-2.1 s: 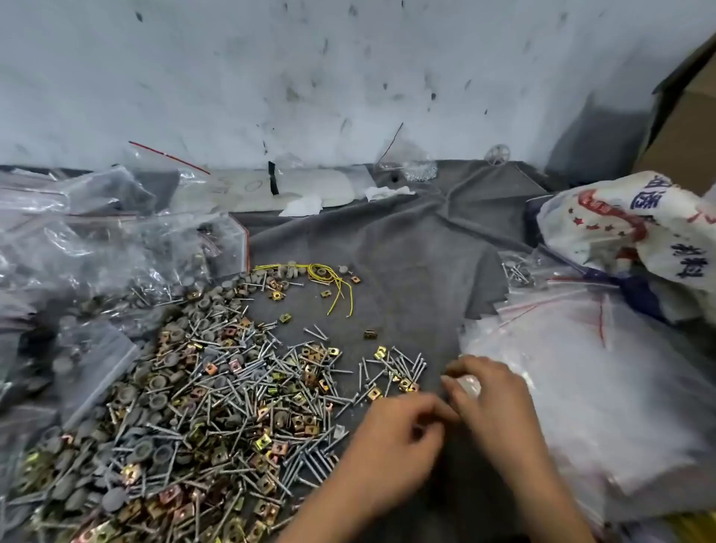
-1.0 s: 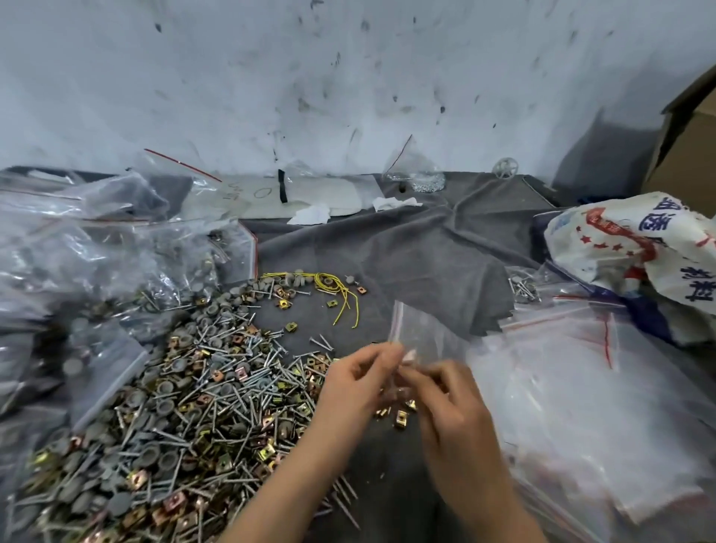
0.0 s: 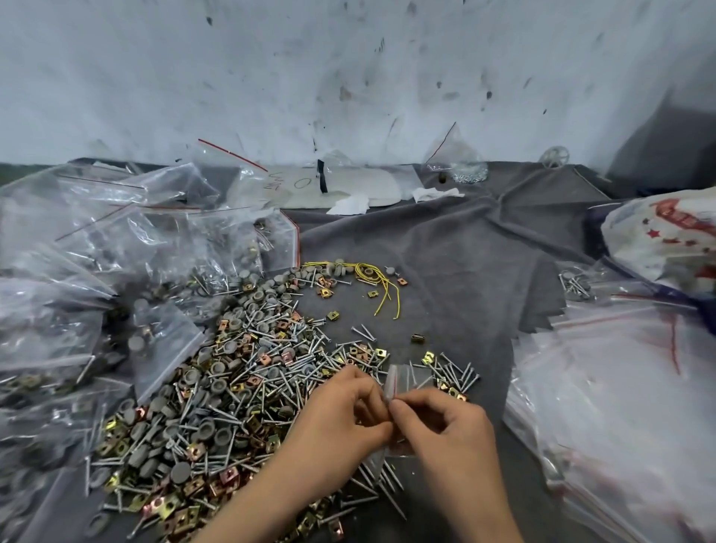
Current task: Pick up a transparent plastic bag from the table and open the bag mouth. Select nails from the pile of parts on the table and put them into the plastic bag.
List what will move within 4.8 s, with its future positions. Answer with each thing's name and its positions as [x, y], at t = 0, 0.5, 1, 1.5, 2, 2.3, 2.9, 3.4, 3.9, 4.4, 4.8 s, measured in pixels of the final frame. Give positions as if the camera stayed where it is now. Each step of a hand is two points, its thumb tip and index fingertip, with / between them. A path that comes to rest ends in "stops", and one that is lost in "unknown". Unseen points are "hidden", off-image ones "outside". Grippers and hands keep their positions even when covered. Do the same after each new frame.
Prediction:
small clear zip bag: [392, 420] [392, 428] [396, 437] [398, 433] [393, 486] [373, 502] [375, 495] [387, 483] [378, 468] [369, 427] [366, 419]
left hand: [389, 425]/[379, 427] [387, 407]/[385, 411] [380, 410]/[380, 421] [389, 426]/[384, 430] [408, 439]/[403, 399] [393, 431]/[364, 452] [362, 427]/[376, 417] [364, 416]/[374, 418] [356, 401]/[365, 404] [347, 385]/[352, 387] [338, 379]/[345, 382]
right hand: [385, 407]/[379, 405] [392, 398]/[387, 407] [393, 405]/[385, 415] [386, 397]/[392, 422] [392, 401]/[392, 403] [407, 361]/[409, 388] [393, 367]/[401, 348] [401, 376]/[405, 371] [384, 332]/[380, 330] [403, 364]/[390, 360] [396, 361]/[400, 362]

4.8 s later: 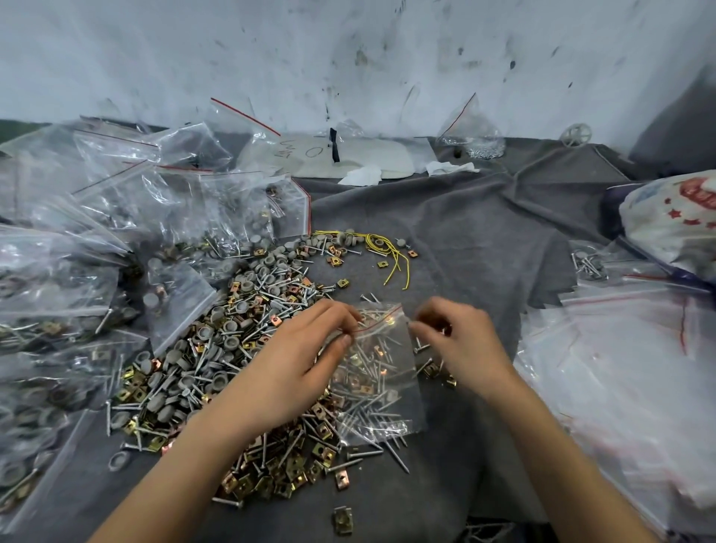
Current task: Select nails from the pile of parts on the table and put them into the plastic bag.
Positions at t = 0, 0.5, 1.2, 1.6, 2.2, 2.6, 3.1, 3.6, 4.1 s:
small clear zip bag: [376, 376] [384, 364] [384, 359] [389, 359] [414, 362] [391, 357] [378, 353] [360, 338] [352, 336]
left hand: [350, 337]/[357, 340] [372, 337]/[377, 338] [372, 329]/[376, 333] [378, 331]/[383, 333] [399, 335]/[406, 334] [380, 324]/[383, 326] [369, 329]/[376, 327] [351, 314]/[358, 314] [343, 315]/[349, 319]
right hand: [406, 326]/[410, 327] [396, 309]/[382, 303] [405, 370]/[404, 364] [440, 308]/[446, 308] [454, 263]/[447, 275] [424, 381]/[423, 376] [426, 255]/[424, 254] [396, 353]/[389, 348] [412, 329]/[399, 311]

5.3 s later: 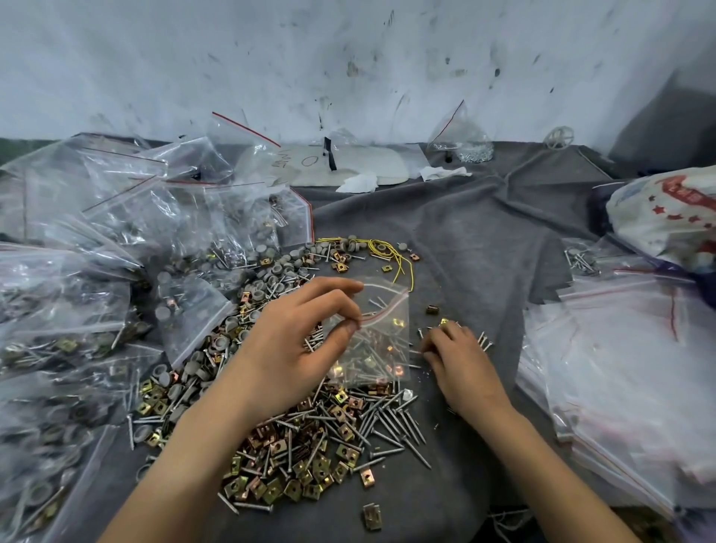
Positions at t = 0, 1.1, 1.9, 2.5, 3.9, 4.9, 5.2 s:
small clear zip bag: [371, 334] [337, 307] [333, 326] [326, 321] [322, 321] stops
left hand: [355, 324]/[361, 325] [314, 295]/[320, 294] [325, 332]/[329, 328] [315, 323]/[321, 325] [309, 320]/[317, 318] stops
right hand: [425, 348]/[423, 345] [392, 390]/[386, 386] [373, 289]/[370, 280] [371, 372]/[357, 359] [365, 362]/[364, 350] [350, 380]/[360, 375] [347, 368]/[363, 371]

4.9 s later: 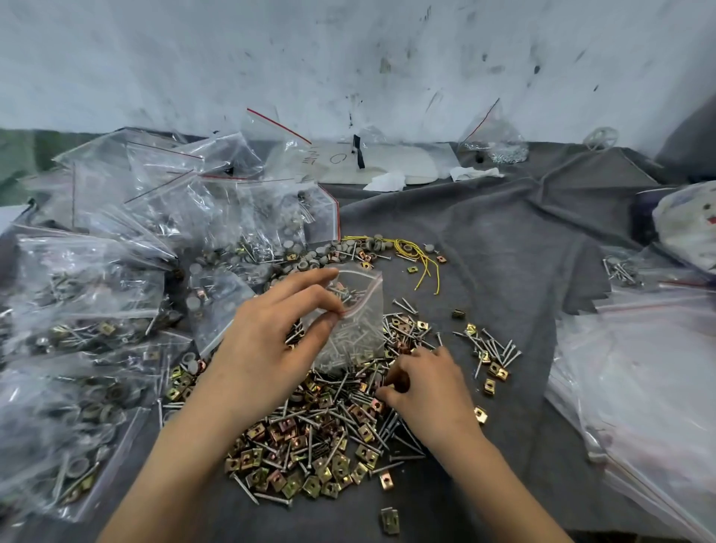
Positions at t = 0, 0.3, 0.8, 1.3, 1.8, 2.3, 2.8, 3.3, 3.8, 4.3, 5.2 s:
small clear zip bag: [348, 321] [348, 322] [356, 325] [343, 321] [346, 321] [355, 329] [359, 324] [354, 327] [349, 328] [328, 306] [276, 283]
left hand: [336, 317]/[342, 317] [335, 318]/[343, 319] [341, 326]/[350, 325] [331, 318]/[339, 317] [332, 320]/[340, 319] [354, 330]/[362, 327] [349, 327]/[358, 324] [343, 329]/[351, 328] [333, 327]/[342, 325] [322, 267]/[331, 266] [274, 257]/[283, 258]
right hand: [371, 381]/[381, 376] [370, 369]/[385, 372] [401, 284]/[397, 278] [397, 322]/[390, 317] [369, 379]/[370, 373] [370, 292]/[368, 283] [383, 395]/[385, 384] [392, 335]/[390, 336] [406, 286]/[401, 266] [367, 367]/[373, 360] [336, 204]/[332, 194]

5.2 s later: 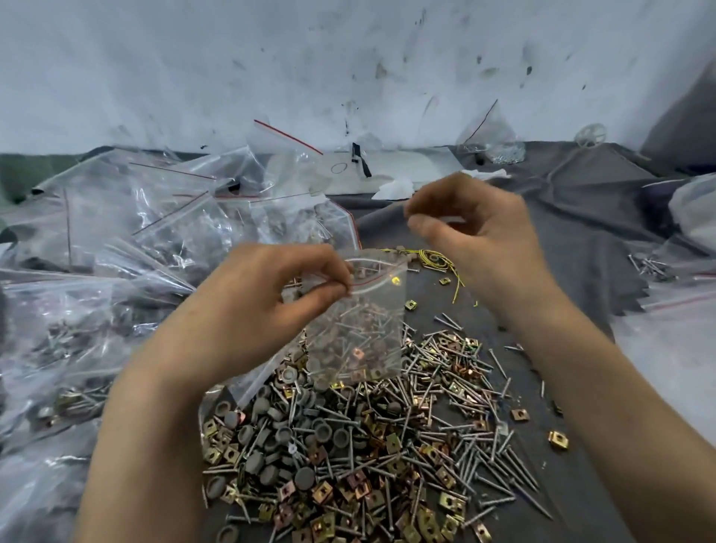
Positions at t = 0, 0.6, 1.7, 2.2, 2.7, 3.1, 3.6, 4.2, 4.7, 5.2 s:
small clear zip bag: [356, 320] [339, 315] [348, 321] [353, 323] [349, 320] [350, 321] [348, 320] [337, 317] [338, 315] [332, 315]
left hand: [352, 289]/[358, 289] [331, 281]/[337, 280] [343, 291]/[352, 291] [358, 295]/[363, 293] [348, 294]/[356, 294] [348, 295]/[358, 294] [345, 292]/[357, 291] [333, 287]/[343, 284] stops
right hand: [404, 221]/[408, 209] [390, 329]/[385, 314] [400, 358]/[399, 355] [360, 265]/[359, 258] [384, 342]/[375, 337] [383, 276]/[384, 263] [392, 244]/[386, 233] [349, 326]/[350, 326] [371, 266]/[380, 265] [377, 254]/[366, 247]

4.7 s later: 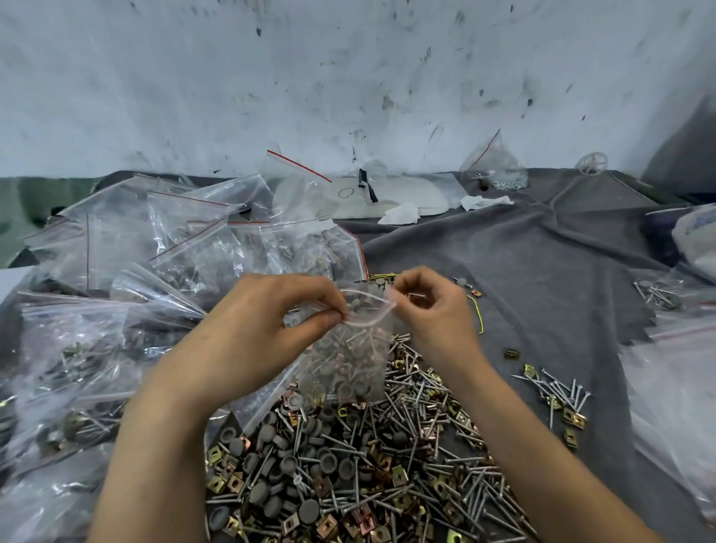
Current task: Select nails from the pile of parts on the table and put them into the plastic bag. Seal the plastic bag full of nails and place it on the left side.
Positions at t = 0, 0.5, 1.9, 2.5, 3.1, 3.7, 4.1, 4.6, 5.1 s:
small clear zip bag: [347, 345] [341, 345] [394, 355] [405, 376] [409, 378] [407, 379] [404, 378] [403, 380] [401, 384]
left hand: [344, 316]/[353, 316] [339, 316]/[349, 316] [346, 321]/[385, 268] [392, 346]/[444, 272] [395, 356]/[446, 273] [395, 351]/[443, 286] [408, 339]/[401, 340] [404, 345]/[392, 352] [410, 352]/[397, 360]
right hand: [378, 294]/[388, 294] [385, 282]/[373, 275] [413, 329]/[406, 299] [393, 351]/[388, 347] [391, 353]/[394, 346] [401, 352]/[412, 348] [406, 351]/[413, 343] [410, 353]/[424, 355] [409, 363]/[420, 364]

